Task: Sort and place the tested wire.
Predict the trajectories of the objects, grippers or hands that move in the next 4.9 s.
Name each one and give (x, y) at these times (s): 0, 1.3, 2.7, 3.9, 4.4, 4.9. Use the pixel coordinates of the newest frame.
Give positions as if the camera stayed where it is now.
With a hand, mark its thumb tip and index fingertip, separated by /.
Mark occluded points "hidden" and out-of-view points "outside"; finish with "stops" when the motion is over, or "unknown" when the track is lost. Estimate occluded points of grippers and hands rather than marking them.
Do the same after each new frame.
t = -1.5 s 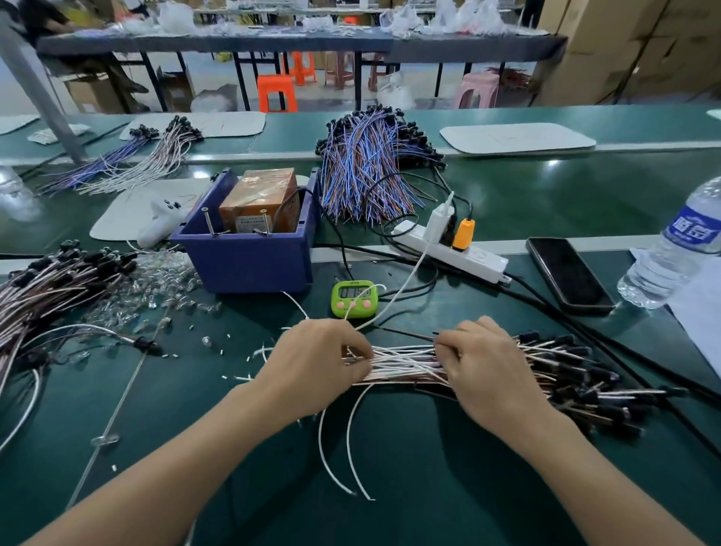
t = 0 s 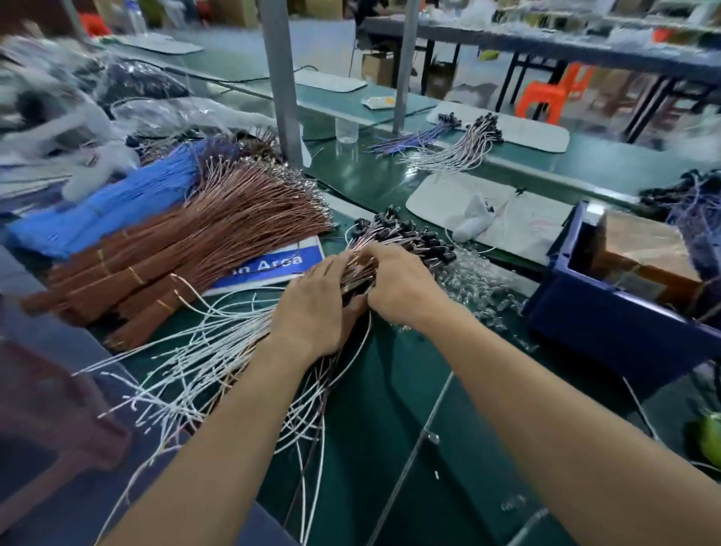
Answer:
white and brown wire with black connector: hidden (374, 234) (688, 456) (605, 467) (634, 474) (620, 484)
large bundle of white and brown wires: (299, 326) (308, 297) (460, 299) stops
left hand: (363, 291)/(345, 249) (348, 261)/(339, 240) (631, 331)/(597, 331) (602, 352)/(616, 351) (652, 366)/(623, 357) (574, 328)/(583, 334)
right hand: (367, 295)/(358, 261) (400, 224)/(400, 240) outside/(716, 393) (629, 367)/(628, 391) (637, 361)/(624, 380) (716, 357)/(644, 370)

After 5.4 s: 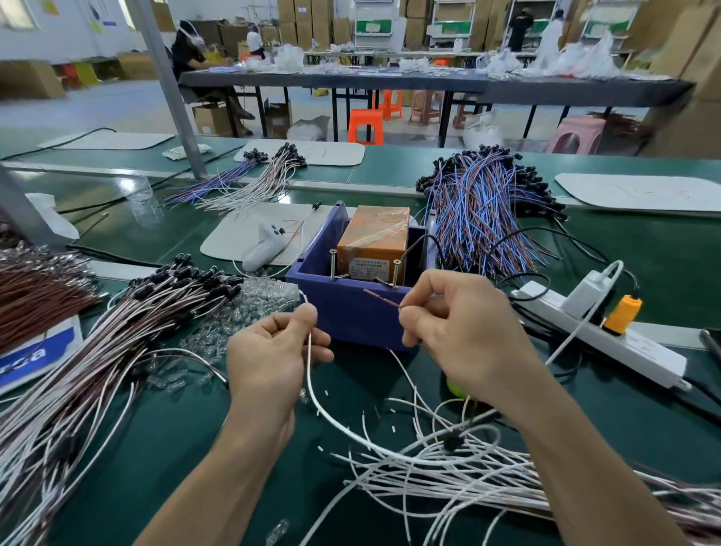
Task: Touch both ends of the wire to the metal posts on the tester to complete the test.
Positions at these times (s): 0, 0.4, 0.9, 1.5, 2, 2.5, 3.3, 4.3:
white and brown wire with black connector: (372, 447) (379, 427) (369, 453) (378, 437) (379, 433) (382, 436) (386, 422) (430, 430)
left hand: (307, 306)/(311, 328) (324, 286)/(326, 309) (333, 323)/(332, 308) (327, 298)/(323, 306) (332, 298)/(327, 305) (334, 298)/(331, 299) (333, 298)/(329, 307) (342, 318)/(340, 327)
right hand: (405, 311)/(405, 321) (418, 292)/(416, 300) (414, 293)/(412, 297) (412, 290)/(412, 290) (418, 287)/(418, 292) (413, 285)/(413, 290) (414, 273)/(414, 281) (539, 370)/(547, 378)

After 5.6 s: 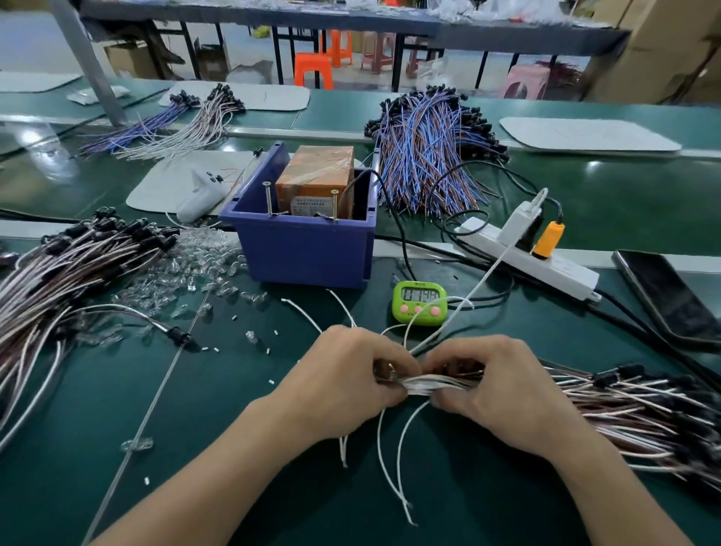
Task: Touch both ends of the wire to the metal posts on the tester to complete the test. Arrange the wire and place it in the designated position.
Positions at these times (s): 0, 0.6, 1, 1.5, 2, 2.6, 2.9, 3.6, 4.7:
small bundle of white and brown wires: (541, 394) (513, 414) (508, 425) (487, 410) (197, 437) stops
large bundle of white and brown wires: (45, 298) (45, 298) (45, 298) (45, 298) (45, 298) outside outside (8, 360) (4, 374)
white charging cable: (434, 335) (301, 414) (270, 325) (238, 290) (198, 427) stops
left hand: (404, 389)/(424, 369) (299, 454)/(280, 407) (258, 331)/(261, 353) (222, 306)/(242, 292) (234, 315)/(242, 316) outside (12, 301)/(26, 288) (85, 343)/(48, 297) (121, 289)/(120, 243)
right hand: (434, 404)/(416, 370) (422, 412)/(398, 375) (389, 415)/(367, 404) (390, 395)/(363, 383) (293, 320)/(265, 323) (85, 310)/(38, 284) (88, 278)/(53, 273) (82, 280)/(35, 257) (167, 317)/(147, 315)

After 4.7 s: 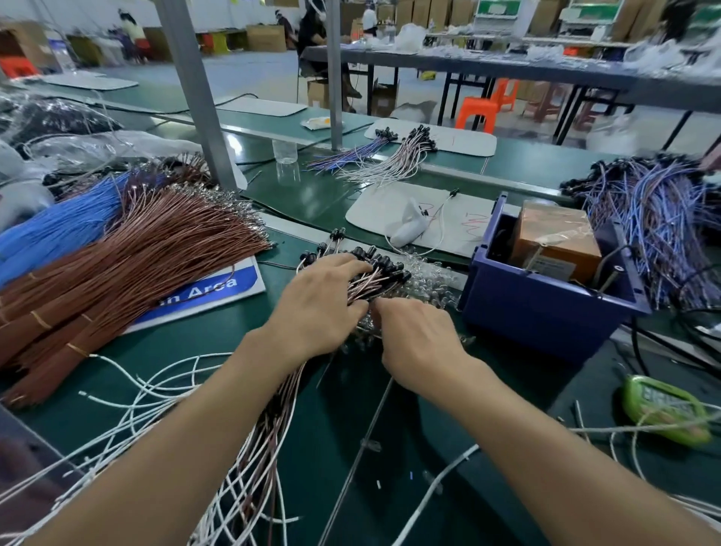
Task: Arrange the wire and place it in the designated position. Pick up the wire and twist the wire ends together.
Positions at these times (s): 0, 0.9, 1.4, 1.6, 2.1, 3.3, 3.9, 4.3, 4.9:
white and brown wire with black connector: (381, 321) (408, 369) (403, 327) (440, 353) (526, 390) (600, 415) (608, 399) (655, 391) (671, 388)
large bundle of white and brown wires: (293, 343) (289, 359) (290, 369) (279, 369) (283, 371) (337, 339) stops
left hand: (365, 297)/(370, 258) (393, 359)/(405, 350) (338, 340)/(371, 306) (322, 332)/(342, 296) (338, 325)/(347, 315) (594, 397)/(599, 368) (602, 405)/(606, 390) (545, 375)/(557, 368) (512, 350)/(526, 328)
right hand: (394, 333)/(381, 326) (469, 339)/(444, 334) (455, 296)/(438, 295) (515, 342)/(503, 343) (714, 464)/(676, 445) (607, 421)/(598, 403) (611, 398)/(613, 405) outside outside

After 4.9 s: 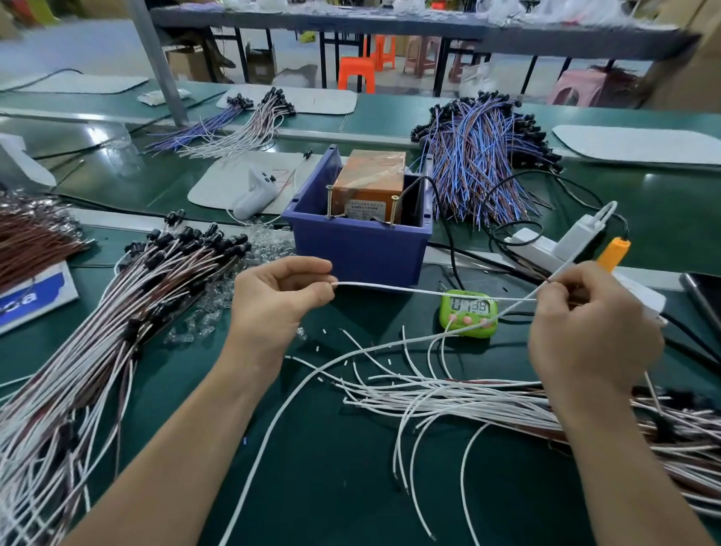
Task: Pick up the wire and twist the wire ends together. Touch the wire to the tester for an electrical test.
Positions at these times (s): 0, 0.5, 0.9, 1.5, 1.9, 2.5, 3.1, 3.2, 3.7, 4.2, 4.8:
white and brown wire with black connector: (451, 294) (417, 314) (380, 350) (353, 274) (369, 278) (378, 281) (374, 280) (375, 279) (375, 266) (373, 264) (372, 272)
left hand: (332, 295)/(333, 272) (328, 275)/(338, 253) (336, 273)/(343, 272) (305, 225)/(305, 225) (309, 251)/(302, 244) (311, 245)/(308, 251) (321, 244)/(324, 249) (322, 243)/(323, 252) (326, 237)/(326, 246) stops
right hand: (560, 288)/(552, 290) (502, 293)/(499, 304) (476, 298)/(471, 295) (401, 243)/(403, 244) (411, 228)/(416, 231) (414, 220)/(418, 226) (411, 220)/(417, 226) (412, 219)/(416, 225) (411, 218)/(416, 222) (414, 216)/(418, 223) (408, 216)/(414, 219)

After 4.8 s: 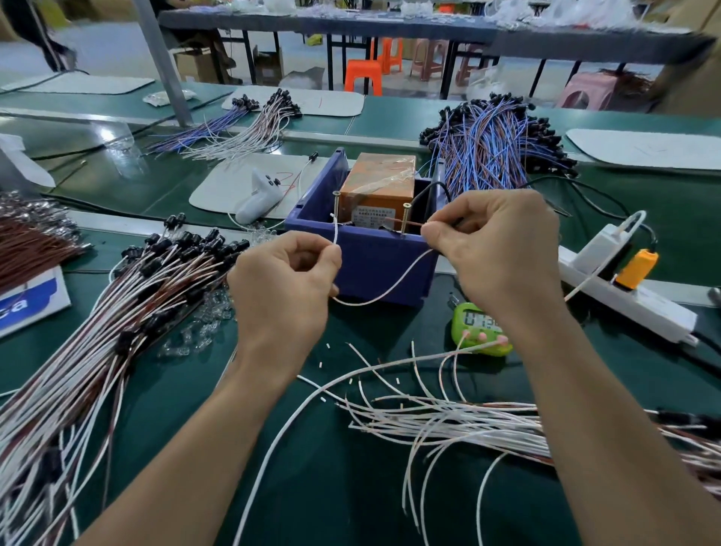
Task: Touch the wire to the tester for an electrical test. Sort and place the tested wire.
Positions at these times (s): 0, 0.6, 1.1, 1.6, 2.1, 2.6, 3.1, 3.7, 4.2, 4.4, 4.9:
white and brown wire with black connector: (385, 293) (479, 332) (554, 418) (692, 422) stops
small bundle of white and brown wires: (541, 437) (541, 437) (541, 437) (699, 479) (688, 482) (664, 474) (657, 476) (639, 471) (632, 467) (628, 467) (555, 435)
white charging cable: (344, 377) (344, 377) (344, 377) (344, 377) (411, 357) (403, 342) (383, 319) (374, 318) (379, 329) (370, 333) (273, 409)
left hand: (333, 244)/(336, 253) (361, 278)/(356, 269) (453, 398)/(454, 411) (458, 394)/(450, 396) (397, 341)/(402, 345) (391, 336)/(397, 342) (372, 311)/(376, 307) (363, 311)/(366, 302) (371, 303)/(371, 293) (365, 301)/(370, 294) (255, 244)/(268, 232)
right hand: (421, 226)/(428, 229) (488, 296)/(499, 302) (561, 402)/(581, 424) (483, 392)/(491, 385) (533, 395)/(548, 422) (444, 402)/(451, 361) (442, 437)/(430, 412) (451, 439)/(442, 413) (467, 450)/(450, 385) (465, 424)/(447, 394) (389, 386)/(353, 333)

